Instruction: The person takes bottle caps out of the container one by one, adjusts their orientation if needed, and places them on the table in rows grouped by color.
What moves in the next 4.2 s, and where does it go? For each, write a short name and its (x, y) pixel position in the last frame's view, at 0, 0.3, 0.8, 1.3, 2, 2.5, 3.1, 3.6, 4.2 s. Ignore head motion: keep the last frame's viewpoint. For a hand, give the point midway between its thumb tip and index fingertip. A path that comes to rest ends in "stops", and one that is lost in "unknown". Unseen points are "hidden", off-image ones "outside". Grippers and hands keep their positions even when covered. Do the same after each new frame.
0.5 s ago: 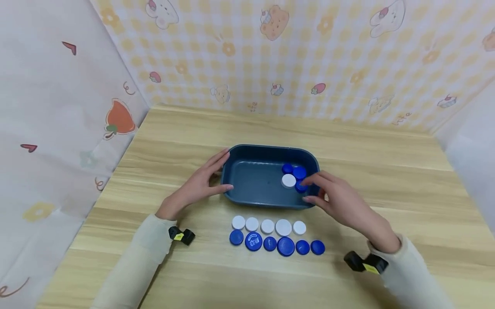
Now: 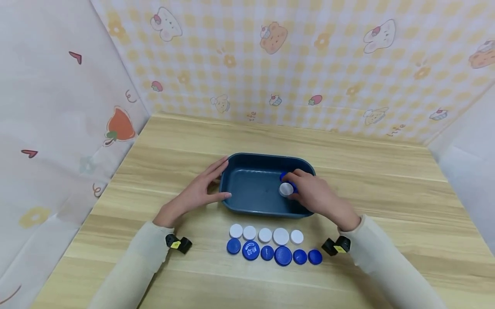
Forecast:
white bottle cap: (286, 189) (285, 190) (285, 191) (286, 188) (319, 205) (326, 231) (315, 233) stops
right hand: (283, 190) (280, 190) (280, 193) (279, 190) (315, 207) (319, 236) (308, 239) (308, 239) (309, 212)

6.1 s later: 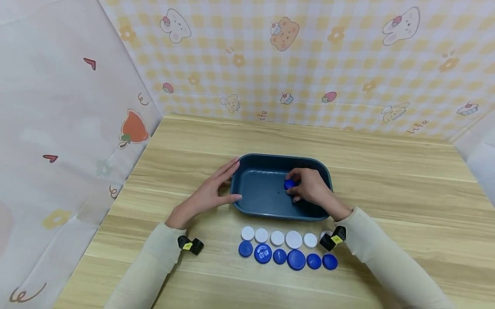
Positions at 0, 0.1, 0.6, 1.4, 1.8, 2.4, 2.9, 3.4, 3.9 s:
small blue bottle cap: (289, 185) (289, 184) (288, 184) (320, 196) (288, 234) (242, 262) (240, 268) stops
right hand: (285, 187) (284, 187) (284, 185) (313, 200) (282, 237) (235, 268) (232, 274) (233, 274) (247, 248)

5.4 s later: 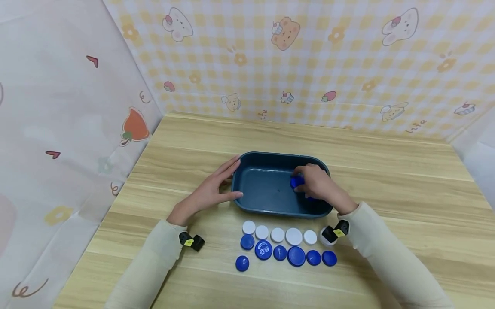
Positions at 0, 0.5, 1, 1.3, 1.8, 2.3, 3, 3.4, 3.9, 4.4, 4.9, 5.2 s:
large blue bottle cap: (296, 182) (288, 184) (285, 187) (284, 188) (288, 192) (283, 213) (272, 249) (266, 266) (263, 274) stops
right hand: (293, 182) (283, 185) (280, 188) (280, 189) (284, 195) (279, 217) (267, 254) (260, 271) (258, 279) (257, 279) (267, 254) (287, 211)

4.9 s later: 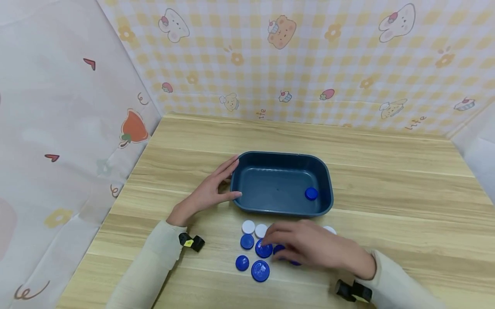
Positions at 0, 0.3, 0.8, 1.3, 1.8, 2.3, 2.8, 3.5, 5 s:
small blue bottle cap: (311, 194) (311, 194) (311, 194) (309, 193) (305, 193) (304, 193) (304, 200) (292, 233) (280, 271)
right hand: (266, 254) (285, 210) (303, 190) (306, 194) (301, 195) (299, 196) (299, 205) (286, 239) (275, 277)

